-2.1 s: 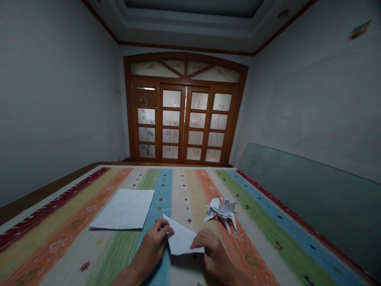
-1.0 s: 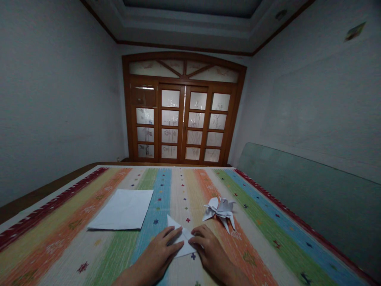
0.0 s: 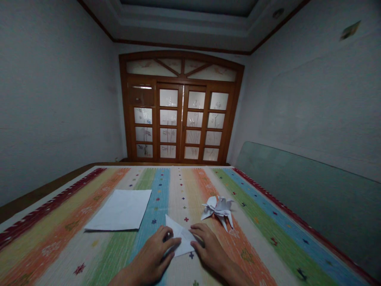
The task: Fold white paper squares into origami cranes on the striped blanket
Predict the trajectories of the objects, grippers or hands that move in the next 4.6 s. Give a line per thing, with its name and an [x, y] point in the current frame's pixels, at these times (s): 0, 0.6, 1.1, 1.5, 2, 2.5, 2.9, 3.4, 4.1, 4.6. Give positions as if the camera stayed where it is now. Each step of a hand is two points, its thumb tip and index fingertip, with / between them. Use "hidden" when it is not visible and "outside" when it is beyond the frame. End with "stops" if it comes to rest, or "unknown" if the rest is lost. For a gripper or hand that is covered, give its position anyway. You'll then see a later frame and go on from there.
partly folded white origami paper: [182, 238] [182, 239] [182, 240] [183, 240] [179, 237] [179, 239] [181, 246] stops
left hand: [173, 253]/[183, 243] [173, 252]/[183, 243] [174, 252]/[183, 243] [173, 252]/[183, 243] [169, 243]/[178, 224] [168, 245]/[177, 243] [168, 250]/[175, 251] [169, 252]/[180, 247] [167, 253]/[177, 252] [166, 250]/[178, 245]
right hand: [193, 242]/[187, 233] [192, 242]/[187, 232] [194, 242]/[187, 237] [194, 241]/[191, 239] [193, 247]/[189, 247] [192, 259]/[183, 250] [187, 255]/[185, 239] [191, 255]/[185, 227] [191, 253]/[185, 227] [189, 248]/[183, 227]

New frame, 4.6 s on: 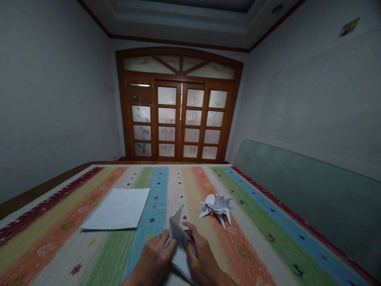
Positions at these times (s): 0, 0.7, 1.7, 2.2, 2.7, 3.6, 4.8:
partly folded white origami paper: [180, 245] [178, 245] [183, 248] [178, 232] [179, 233] [179, 238] [178, 250]
left hand: [164, 249]/[176, 243] [164, 255]/[176, 250] [161, 251]/[179, 236] [167, 240]/[169, 220] [171, 230]/[168, 218] [168, 242]/[170, 241] [169, 245]/[168, 253]
right hand: [187, 246]/[181, 225] [186, 250]/[180, 226] [192, 238]/[187, 228] [185, 250]/[188, 222] [189, 232]/[191, 218] [192, 240]/[190, 245] [188, 243]/[190, 249]

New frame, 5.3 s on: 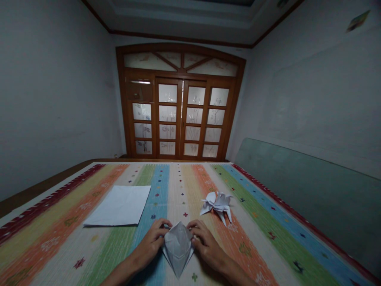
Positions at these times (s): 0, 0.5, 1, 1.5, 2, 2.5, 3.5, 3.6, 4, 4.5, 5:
partly folded white origami paper: [178, 247] [179, 251] [178, 258] [180, 259] [181, 259] [182, 251] [181, 239] [181, 239] [183, 240] [184, 241] [180, 240]
left hand: [169, 237]/[175, 246] [170, 241]/[172, 253] [176, 243]/[173, 253] [177, 251]/[176, 249] [176, 257]/[181, 249] [181, 274]/[183, 249] [179, 257]/[182, 248] [179, 256]/[182, 247] [179, 256]/[182, 248] [179, 255]/[181, 250] [176, 241]/[173, 246]
right hand: [190, 239]/[187, 245] [189, 237]/[186, 242] [188, 242]/[187, 249] [190, 247]/[187, 248] [190, 244]/[186, 246] [192, 238]/[187, 239] [187, 233]/[184, 236] [187, 232]/[184, 237] [188, 230]/[187, 235] [189, 228]/[186, 229] [187, 245]/[184, 218]

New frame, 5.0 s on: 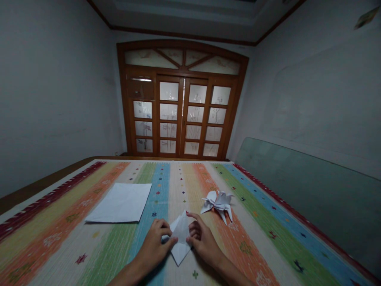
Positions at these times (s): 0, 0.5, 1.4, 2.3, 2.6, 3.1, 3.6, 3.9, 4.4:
partly folded white origami paper: [180, 238] [179, 238] [180, 242] [179, 241] [180, 241] [181, 234] [182, 229] [183, 241] [180, 242]
left hand: [176, 238]/[174, 244] [169, 245]/[174, 236] [169, 243]/[171, 240] [171, 246]/[176, 218] [175, 242]/[173, 212] [178, 237]/[174, 220] [169, 232]/[173, 226] [165, 235]/[174, 231] [160, 241]/[175, 237]
right hand: [188, 242]/[184, 216] [191, 246]/[185, 217] [189, 241]/[185, 241] [186, 246]/[186, 215] [188, 244]/[186, 224] [189, 232]/[188, 216] [196, 230]/[193, 228] [196, 233]/[192, 235] [197, 241]/[185, 241]

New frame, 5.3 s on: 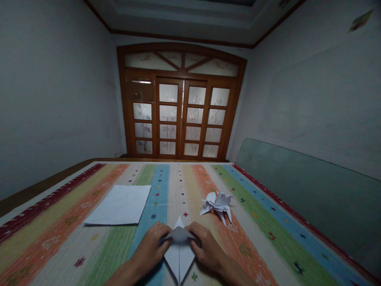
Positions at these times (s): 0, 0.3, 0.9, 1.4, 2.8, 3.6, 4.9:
left hand: [169, 240]/[174, 241] [170, 238]/[176, 229] [173, 235]/[177, 215] [170, 235]/[175, 215] [175, 237]/[177, 216] [172, 242]/[177, 224] [174, 242]/[182, 243]
right hand: [192, 243]/[183, 238] [191, 240]/[183, 225] [190, 237]/[184, 220] [189, 237]/[184, 219] [183, 241]/[181, 220] [185, 237]/[184, 228] [189, 240]/[179, 231]

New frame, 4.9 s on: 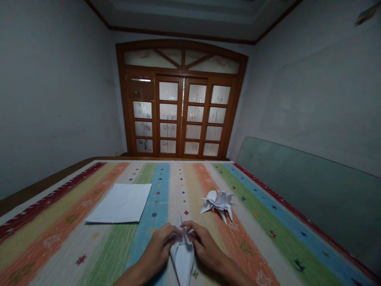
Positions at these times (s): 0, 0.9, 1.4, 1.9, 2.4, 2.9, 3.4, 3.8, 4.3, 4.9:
partly folded white origami paper: [182, 250] [181, 248] [182, 245] [183, 241] [179, 245] [180, 245] [180, 245] [183, 240] stops
left hand: [174, 240]/[183, 241] [160, 248]/[172, 250] [162, 239]/[169, 246] [172, 234]/[171, 239] [165, 237]/[174, 232] [167, 238]/[176, 232] [169, 239]/[176, 234] [176, 227]/[177, 221] [178, 234]/[178, 220] [170, 241]/[181, 240]
right hand: [190, 238]/[180, 229] [195, 244]/[185, 228] [194, 240]/[185, 221] [196, 235]/[188, 216] [197, 245]/[186, 219] [195, 242]/[185, 219] [193, 243]/[183, 220] [188, 228]/[187, 215] [191, 235]/[188, 214] [192, 240]/[181, 237]

